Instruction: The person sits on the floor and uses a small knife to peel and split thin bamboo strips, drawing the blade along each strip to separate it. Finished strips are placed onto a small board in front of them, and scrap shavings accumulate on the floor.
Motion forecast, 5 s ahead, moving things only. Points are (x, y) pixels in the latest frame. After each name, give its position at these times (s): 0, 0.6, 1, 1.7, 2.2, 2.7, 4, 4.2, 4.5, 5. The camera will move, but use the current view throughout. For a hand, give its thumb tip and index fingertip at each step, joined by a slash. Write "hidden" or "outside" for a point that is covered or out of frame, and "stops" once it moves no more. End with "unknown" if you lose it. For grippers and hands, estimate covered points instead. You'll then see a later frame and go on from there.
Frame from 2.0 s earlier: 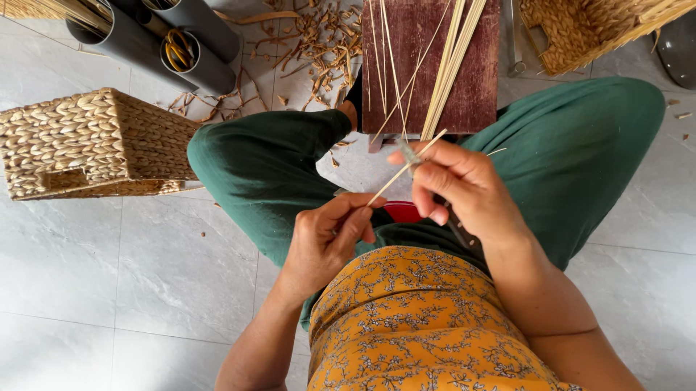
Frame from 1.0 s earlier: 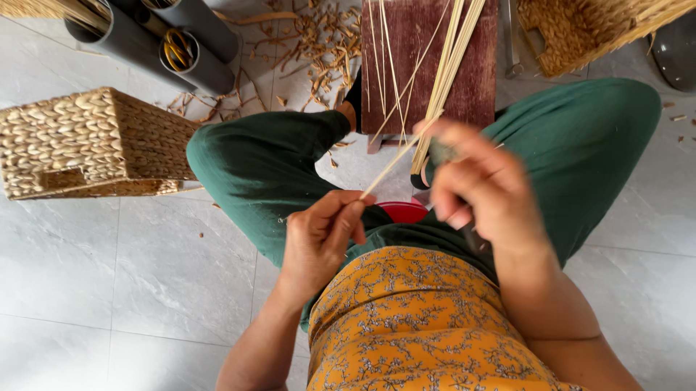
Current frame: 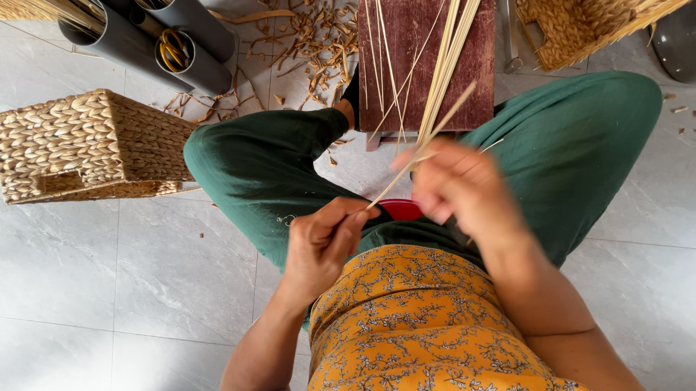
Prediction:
small knife with dark handle: (444, 195) (419, 200) (488, 146) (397, 207) (500, 113) (401, 205) (445, 185) (402, 203) (414, 198) (435, 191)
long thin bamboo strip: (378, 199) (378, 189) (365, 196) (379, 182) (356, 197) (383, 183) (377, 179) (379, 178) (371, 188) (366, 189)
left hand: (358, 216)/(367, 216) (360, 208)/(372, 213) (344, 217)/(355, 223) (358, 204)/(366, 202) (338, 215)/(345, 219) (360, 207)/(365, 200) (353, 208)/(362, 215) (356, 207)/(362, 207) (350, 210)/(355, 206) (346, 209)/(356, 204)
right hand: (434, 157)/(415, 155) (400, 182)/(379, 180) (482, 117)/(459, 104) (386, 196)/(366, 182) (480, 107)/(457, 98) (388, 194)/(370, 195) (433, 152)/(409, 135) (386, 192)/(365, 187) (403, 171)/(381, 170) (430, 163)/(405, 137)

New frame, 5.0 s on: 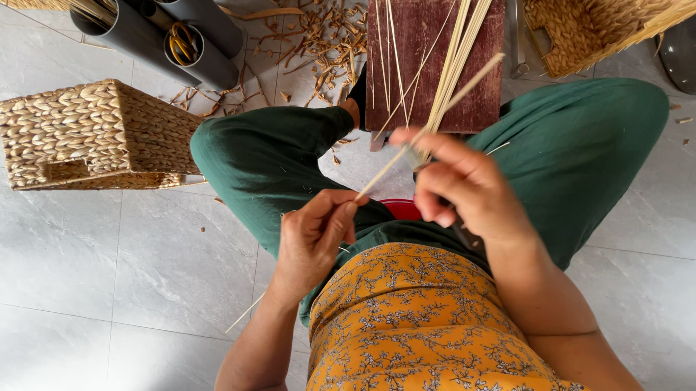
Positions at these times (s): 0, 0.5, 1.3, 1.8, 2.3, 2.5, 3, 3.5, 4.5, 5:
small knife with dark handle: (439, 191) (408, 210) (454, 171) (465, 163) (467, 163) (433, 193) (506, 125) (423, 194) (462, 161) (442, 174)
long thin bamboo strip: (370, 187) (409, 150) (411, 156) (408, 156) (417, 147) (416, 140) (435, 137) (428, 131) (429, 132) (422, 131)
left hand: (349, 207)/(360, 202) (354, 208)/(366, 209) (353, 208)/(366, 205) (347, 213)/(354, 216) (354, 206)/(367, 199) (358, 203)/(368, 201) (349, 210)/(358, 211) (355, 207)/(364, 204) (343, 206)/(353, 203) (348, 209)/(353, 211)
right hand: (435, 163)/(410, 137) (393, 189)/(369, 180) (434, 148)/(410, 135) (459, 129)/(436, 120) (450, 139)/(427, 123) (417, 163)/(395, 151) (500, 100)/(481, 78) (405, 173)/(384, 169) (445, 136)/(423, 124) (430, 147)/(411, 142)

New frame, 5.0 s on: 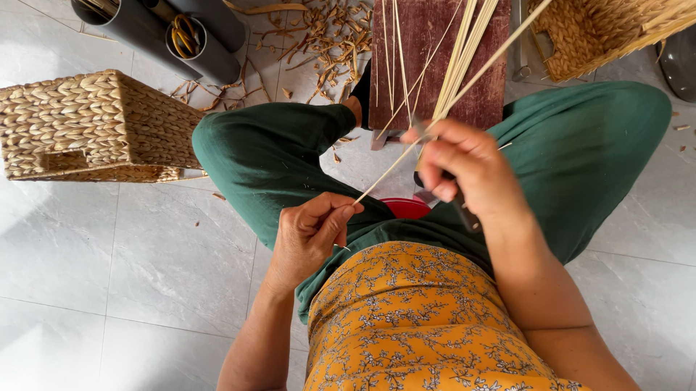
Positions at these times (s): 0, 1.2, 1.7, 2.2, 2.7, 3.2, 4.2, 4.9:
small knife with dark handle: (446, 174) (400, 207) (409, 200) (453, 168) (401, 204) (445, 175) (402, 202) (438, 176)
long thin bamboo strip: (426, 130) (426, 127) (428, 127) (426, 140) (429, 129) (425, 141) (407, 126) (408, 151)
left hand: (350, 206)/(356, 208) (357, 202)/(364, 206) (350, 208)/(358, 214) (342, 215)/(349, 221) (337, 216)/(345, 222) (331, 231)/(336, 227) (361, 207)/(369, 201) (338, 222)/(344, 227)
right hand: (434, 146)/(415, 140) (383, 196)/(366, 189) (397, 185)/(380, 177) (437, 141)/(418, 139) (384, 192)/(364, 188) (432, 150)/(412, 148) (387, 185)/(372, 184) (427, 151)/(404, 151)

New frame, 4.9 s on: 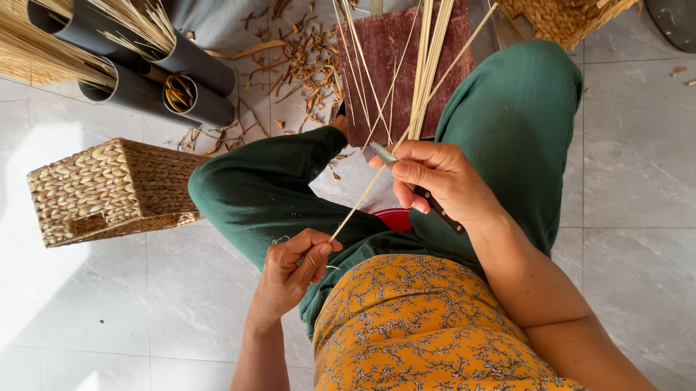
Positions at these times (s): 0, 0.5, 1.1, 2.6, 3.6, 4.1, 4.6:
small knife with dark handle: (415, 185) (382, 215) (421, 184) (449, 161) (454, 143) (427, 163) (389, 211)
long thin bamboo strip: (386, 164) (374, 166) (352, 190) (345, 228) (314, 219) outside (179, 184)
left hand: (330, 243)/(337, 246) (349, 216)/(354, 214) (335, 232)/(344, 226) (327, 246)/(330, 249) (306, 233)/(314, 229) (18, 247)/(11, 230) (119, 207)/(112, 190)
right hand: (399, 163)/(379, 166) (367, 205)/(350, 206) (412, 161)/(386, 141) (429, 134)/(425, 132) (441, 116)/(424, 97) (411, 136)/(392, 131) (370, 204)/(343, 183)

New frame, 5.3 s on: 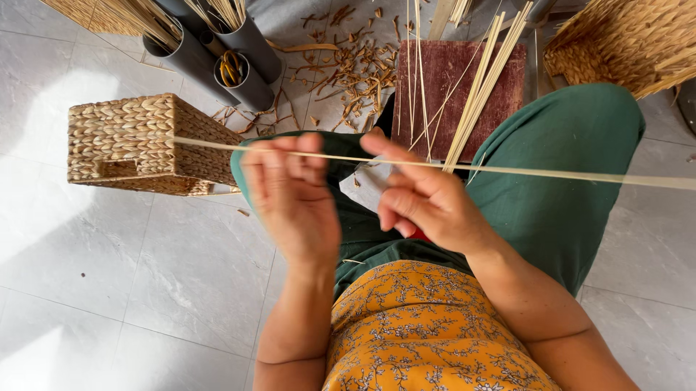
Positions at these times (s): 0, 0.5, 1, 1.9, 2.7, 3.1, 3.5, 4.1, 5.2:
small knife with dark handle: (413, 195) (487, 168) (422, 214) (420, 219) (435, 215) (423, 230) (428, 251) (424, 236) (420, 224)
long thin bamboo strip: (419, 164) (503, 116) (477, 124) (480, 129) (491, 139) (468, 126) (422, 114) (475, 122) (486, 140)
left hand: (267, 160)/(269, 152) (385, 205)/(390, 195) (382, 211)/(390, 203) (378, 221)/(381, 217) (372, 231)/(373, 228) (367, 216)/(369, 213) (363, 202)/(366, 202) (385, 212)/(385, 210) (383, 231)/(383, 227)
right hand: (388, 194)/(372, 144) (487, 142)/(469, 126) (415, 197)/(399, 177) (410, 210)/(394, 206) (420, 202)/(404, 204) (412, 212)/(393, 197) (418, 234)/(398, 200) (423, 235)/(404, 196) (423, 222)/(406, 203)

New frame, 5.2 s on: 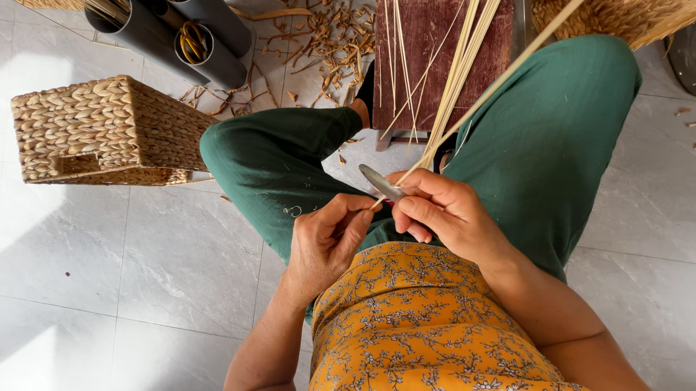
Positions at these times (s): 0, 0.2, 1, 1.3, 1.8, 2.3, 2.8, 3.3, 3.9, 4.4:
small knife with dark handle: (407, 202) (401, 205) (402, 212) (400, 212) (447, 181) (398, 207) (442, 178) (432, 190) (399, 209) (453, 167)
long thin bamboo strip: (473, 109) (477, 105) (479, 110) (480, 110) (458, 112) (461, 111) (463, 124) (469, 113) (458, 109) (469, 115)
left hand: (369, 213)/(368, 209) (374, 207)/(373, 203) (372, 212)/(371, 210) (373, 213)/(372, 214) (359, 215)/(358, 218) (366, 213)/(364, 214) (350, 230)/(349, 231) (360, 221)/(360, 221) (353, 220)/(355, 220) (335, 234)/(338, 234)
right hand: (410, 200)/(391, 181) (402, 204)/(386, 190) (398, 209)/(382, 209) (398, 208)/(383, 203) (440, 164)/(416, 151) (394, 204)/(379, 198) (436, 164)/(417, 162) (426, 177)/(408, 176) (399, 203)/(378, 185) (452, 153)/(431, 142)

